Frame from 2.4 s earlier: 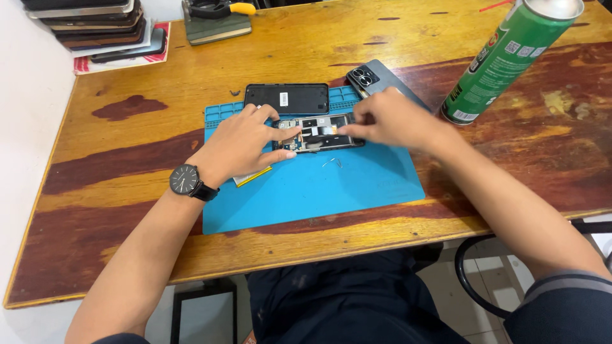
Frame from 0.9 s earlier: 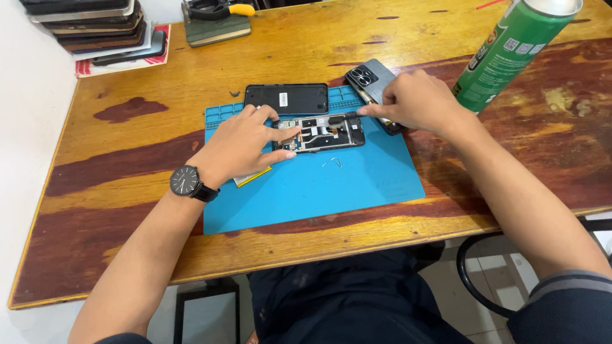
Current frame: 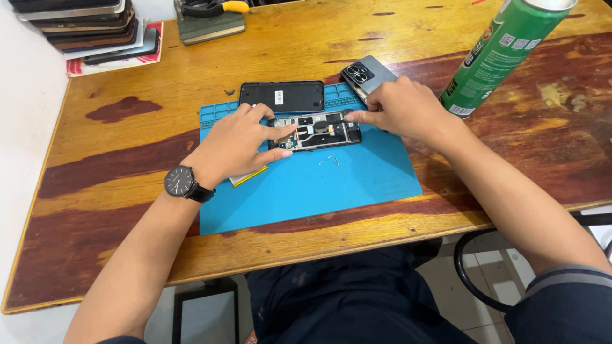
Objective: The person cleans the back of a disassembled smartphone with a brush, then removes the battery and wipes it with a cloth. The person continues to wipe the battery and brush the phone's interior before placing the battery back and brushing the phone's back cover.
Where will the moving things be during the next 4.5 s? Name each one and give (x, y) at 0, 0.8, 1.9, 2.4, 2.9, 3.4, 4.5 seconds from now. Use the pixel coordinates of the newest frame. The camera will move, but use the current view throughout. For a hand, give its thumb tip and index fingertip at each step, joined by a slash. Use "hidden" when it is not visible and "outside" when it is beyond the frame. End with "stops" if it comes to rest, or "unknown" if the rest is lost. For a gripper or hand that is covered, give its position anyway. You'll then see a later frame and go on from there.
black cleaning brush: (340, 121) (328, 126) (320, 118) (321, 117) (338, 114) (352, 113) (336, 118)
right hand: (351, 121)/(380, 122) (338, 129)/(361, 124) (330, 119)/(357, 118) (329, 119)/(359, 117) (348, 117)/(377, 115) (361, 115)/(396, 110) (348, 120)/(376, 108)

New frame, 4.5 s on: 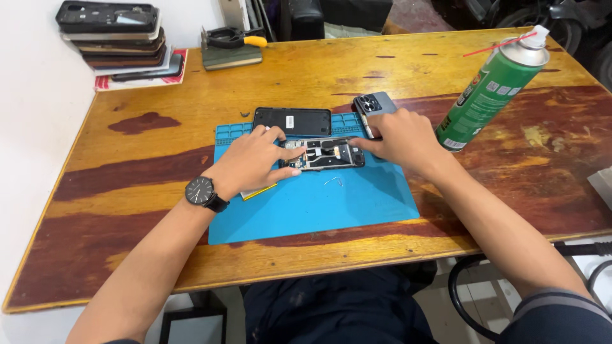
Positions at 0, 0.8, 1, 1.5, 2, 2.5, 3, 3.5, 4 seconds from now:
black cleaning brush: (342, 143) (385, 121) (376, 122) (365, 139) (360, 153) (386, 113) (378, 122) (375, 123) (353, 116)
blue phone back cover with black inside: (293, 121) (293, 121) (293, 121) (293, 121) (292, 120) (289, 108) (280, 104) (281, 106) (329, 132)
dark gray phone back panel with camera rings: (382, 110) (383, 126) (377, 135) (368, 150) (369, 164) (389, 128) (381, 130) (380, 130) (382, 121)
left hand: (295, 174)/(304, 153) (289, 175)/(282, 134) (280, 184)/(274, 139) (273, 165)/(257, 129) (261, 137)/(257, 131) (258, 104)/(248, 105) (234, 87)/(233, 98) (235, 87)/(235, 98) (292, 133)/(288, 128)
right hand: (353, 146)/(378, 137) (374, 139)/(410, 135) (368, 139)/(399, 124) (356, 147)/(382, 133) (362, 177)/(380, 151) (386, 120)/(408, 126) (377, 131)/(394, 120) (374, 133)/(390, 124) (348, 140)/(350, 124)

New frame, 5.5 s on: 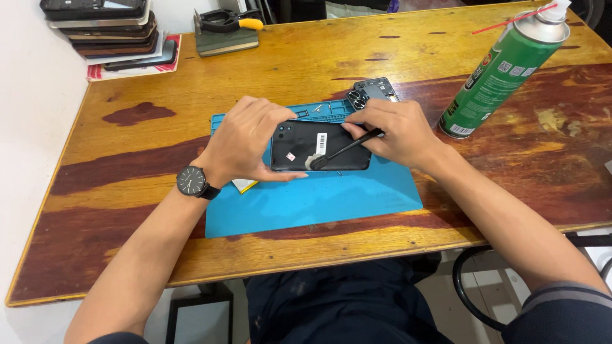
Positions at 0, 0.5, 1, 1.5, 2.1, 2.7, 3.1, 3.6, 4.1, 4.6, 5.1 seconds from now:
black cleaning brush: (346, 148) (344, 152) (339, 165) (337, 171) (336, 166) (333, 159) (333, 159) (333, 159) (333, 159) (334, 161) (333, 156)
blue phone back cover with black inside: (320, 146) (319, 145) (304, 136) (304, 133) (307, 130) (307, 130) (309, 128) (308, 128) (310, 128) (308, 133) (264, 102)
left hand: (303, 175)/(291, 117) (301, 175)/(292, 110) (286, 141)/(270, 79) (277, 123)/(276, 104) (283, 119)/(281, 109) (285, 125)/(280, 115) (287, 124)/(277, 120) (286, 124)/(281, 115) (290, 125)/(279, 122) (305, 135)/(304, 125) (254, 89)/(257, 75)
right hand: (348, 127)/(351, 122) (352, 133)/(352, 122) (339, 151)/(344, 143) (336, 157)/(343, 147) (337, 154)/(344, 144) (338, 149)/(343, 139) (337, 149)/(346, 140) (339, 148)/(345, 140) (338, 149)/(346, 141) (336, 150)/(341, 142) (344, 157)/(331, 150)

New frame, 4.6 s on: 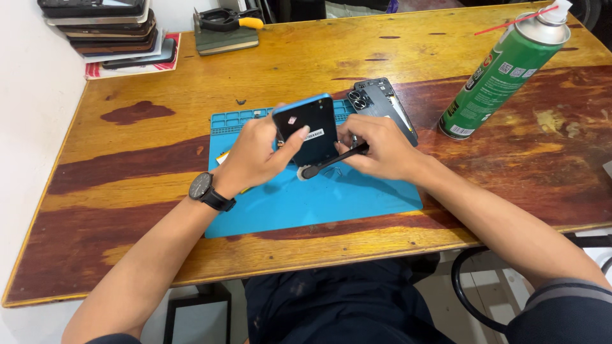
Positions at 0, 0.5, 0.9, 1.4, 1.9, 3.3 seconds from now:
black cleaning brush: (335, 160) (334, 155) (328, 178) (333, 177) (331, 177) (337, 172)
blue phone back cover with black inside: (309, 132) (265, 100) (279, 148) (288, 179) stops
left hand: (306, 134)/(305, 123) (255, 87)/(258, 72) (288, 131)/(281, 107) (306, 173)/(314, 140) (306, 172)/(310, 143) (306, 163)/(308, 147)
right hand: (338, 149)/(343, 140) (345, 156)/(332, 149) (346, 178)/(336, 168) (354, 177)/(353, 164) (351, 180)/(347, 167) (356, 185)/(353, 168)

